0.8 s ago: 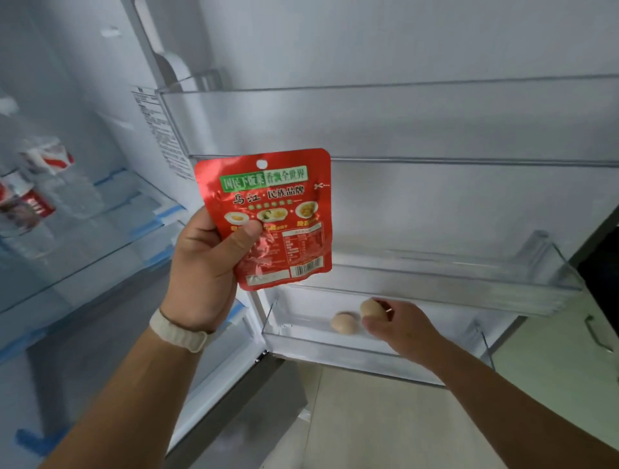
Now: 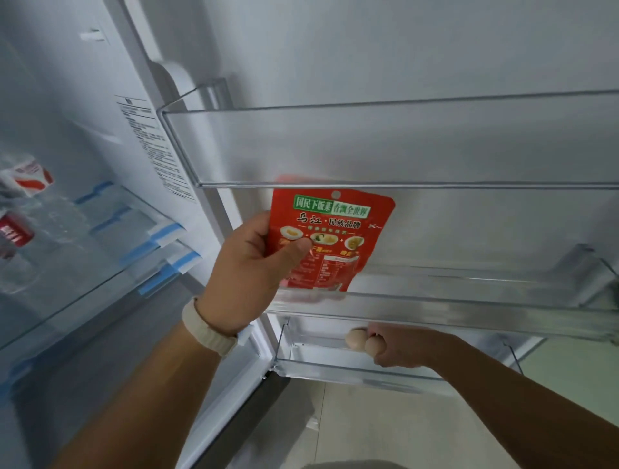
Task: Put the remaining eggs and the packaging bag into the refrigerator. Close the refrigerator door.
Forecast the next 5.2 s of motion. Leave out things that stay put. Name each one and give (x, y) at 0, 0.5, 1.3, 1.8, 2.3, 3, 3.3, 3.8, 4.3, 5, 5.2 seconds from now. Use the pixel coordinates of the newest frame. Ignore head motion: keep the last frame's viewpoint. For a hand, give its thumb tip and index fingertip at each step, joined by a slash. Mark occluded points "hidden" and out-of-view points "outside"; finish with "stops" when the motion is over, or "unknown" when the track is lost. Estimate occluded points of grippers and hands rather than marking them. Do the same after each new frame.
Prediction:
red food packet: (324, 239) (310, 238) (302, 240) (309, 249) stops
grey refrigerator door: (416, 203) (416, 203) (416, 203) (416, 203) (416, 203) (416, 203) (416, 203) (416, 203) (416, 203) (395, 159) (404, 176)
left hand: (307, 238)/(309, 217) (297, 228)/(287, 203) (301, 279)/(287, 249) (317, 313)/(319, 284) (395, 410)/(413, 372) outside outside outside outside outside outside
right hand: (380, 356)/(370, 344) (379, 365)/(374, 354) (370, 358)/(370, 336) (383, 389)/(392, 362) (464, 452)/(468, 413) outside outside outside outside outside outside

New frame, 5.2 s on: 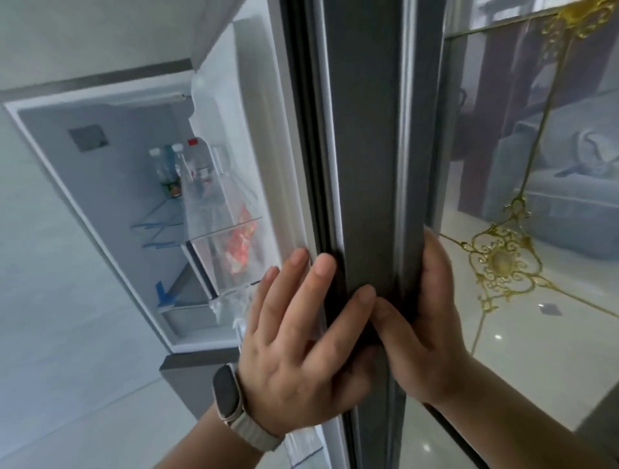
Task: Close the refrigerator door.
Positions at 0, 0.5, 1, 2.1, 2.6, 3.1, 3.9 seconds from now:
grey refrigerator door: (309, 222) (276, 245) (186, 248) (161, 222) (167, 217) (187, 206) (200, 201)
left hand: (368, 335)/(370, 282) (186, 397)/(163, 339) outside outside (21, 268)/outside (54, 246)/(10, 225) (67, 234)/(38, 211)
right hand: (372, 287)/(395, 213) (187, 356)/(197, 272) outside/(6, 315) (25, 290)/(13, 260) (58, 261)/(43, 243) (77, 239)/(66, 223) (91, 232)/(83, 213)

